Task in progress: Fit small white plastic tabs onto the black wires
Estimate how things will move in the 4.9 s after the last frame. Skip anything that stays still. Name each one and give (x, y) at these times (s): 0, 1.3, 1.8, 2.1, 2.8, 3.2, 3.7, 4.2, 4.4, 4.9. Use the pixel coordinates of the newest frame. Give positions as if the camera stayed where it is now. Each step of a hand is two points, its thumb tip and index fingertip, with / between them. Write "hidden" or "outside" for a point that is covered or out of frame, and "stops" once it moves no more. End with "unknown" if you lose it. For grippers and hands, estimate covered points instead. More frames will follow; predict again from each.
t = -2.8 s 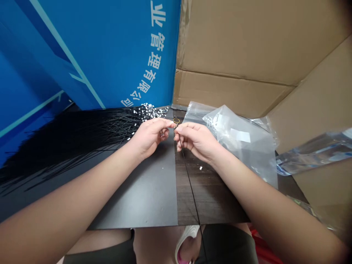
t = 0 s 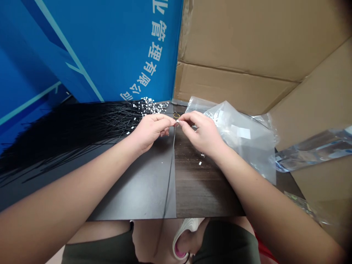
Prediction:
thin black wire: (168, 189) (156, 188) (152, 185) (152, 187) (149, 186) (148, 185) (142, 184) stops

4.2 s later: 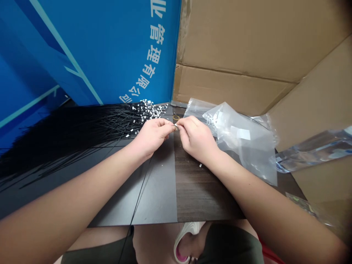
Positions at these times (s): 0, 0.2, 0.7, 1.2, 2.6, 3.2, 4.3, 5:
thin black wire: hidden hidden hidden hidden hidden hidden (250, 46) (193, 183)
left hand: (177, 129)/(172, 133) (179, 128)/(172, 133) (179, 130)/(172, 134) (178, 129)/(172, 134) (122, 77)/(121, 92) (188, 150)/(191, 152) (173, 123)/(175, 125) (191, 131)/(190, 138)
right hand: (182, 128)/(176, 129) (182, 126)/(176, 128) (181, 126)/(175, 128) (182, 128)/(175, 129) (223, 96)/(215, 95) (170, 116)/(169, 114) (232, 75)/(226, 88) (186, 121)/(184, 126)

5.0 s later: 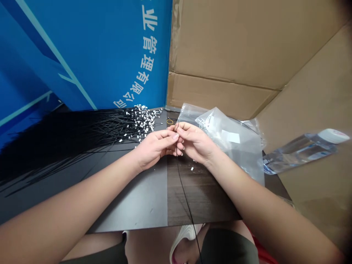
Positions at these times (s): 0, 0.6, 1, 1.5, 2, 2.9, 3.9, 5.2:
thin black wire: (183, 187) (176, 191) (178, 187) (189, 192) (191, 189) (185, 190) (180, 193) (181, 193)
small white plastic tab: hidden hidden hidden hidden hidden (183, 129) (171, 130) (172, 130)
left hand: (181, 137)/(180, 143) (184, 137)/(178, 142) (190, 148)/(184, 152) (191, 145)/(187, 147) (194, 151)/(190, 149) (189, 128)/(181, 128) (175, 132)/(170, 126) (175, 132)/(169, 130)
right hand: (176, 128)/(174, 131) (174, 126)/(177, 131) (184, 120)/(186, 124) (202, 111)/(200, 117) (199, 109)/(199, 116) (191, 113)/(193, 120) (175, 130)/(176, 132) (174, 132)/(174, 135)

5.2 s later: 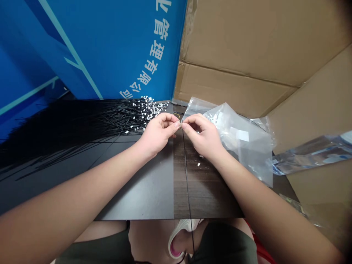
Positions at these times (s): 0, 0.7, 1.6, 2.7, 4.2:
thin black wire: (188, 187) (188, 189) (188, 188) (191, 191) (198, 184)
left hand: (184, 125)/(178, 123) (184, 123)/(176, 123) (184, 124)/(178, 130) (183, 126)/(177, 131) (184, 128)/(181, 129)
right hand: (183, 126)/(183, 128) (183, 127)/(184, 128) (183, 125)/(184, 127) (177, 134)/(181, 137) (180, 135)/(183, 136)

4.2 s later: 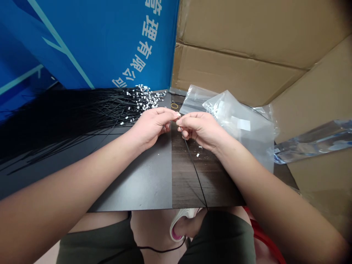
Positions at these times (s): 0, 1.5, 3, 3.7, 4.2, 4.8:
thin black wire: (197, 175) (200, 176) (195, 174) (176, 186) (172, 187) (173, 187)
left hand: (182, 116)/(178, 118) (183, 117)/(178, 120) (178, 118)/(174, 122) (182, 120)/(177, 124) (181, 119)/(177, 124) (176, 121)/(176, 126)
right hand: (177, 124)/(181, 126) (178, 125)/(184, 127) (179, 120)/(180, 120) (182, 115)/(180, 117) (182, 116)/(180, 118) (182, 118)/(180, 120)

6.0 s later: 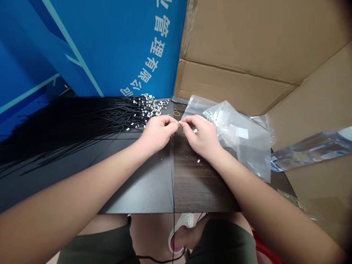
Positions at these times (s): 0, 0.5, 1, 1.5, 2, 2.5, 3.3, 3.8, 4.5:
thin black wire: (173, 189) (174, 189) (171, 189) (161, 189) (160, 190) (158, 189) (153, 188) stops
left hand: (179, 126)/(176, 133) (184, 127)/(179, 133) (183, 126)/(180, 132) (183, 127)/(181, 129) (182, 127)/(180, 130) (183, 126)/(180, 131) (184, 126)/(179, 131) (185, 125)/(181, 126) (184, 125)/(180, 127)

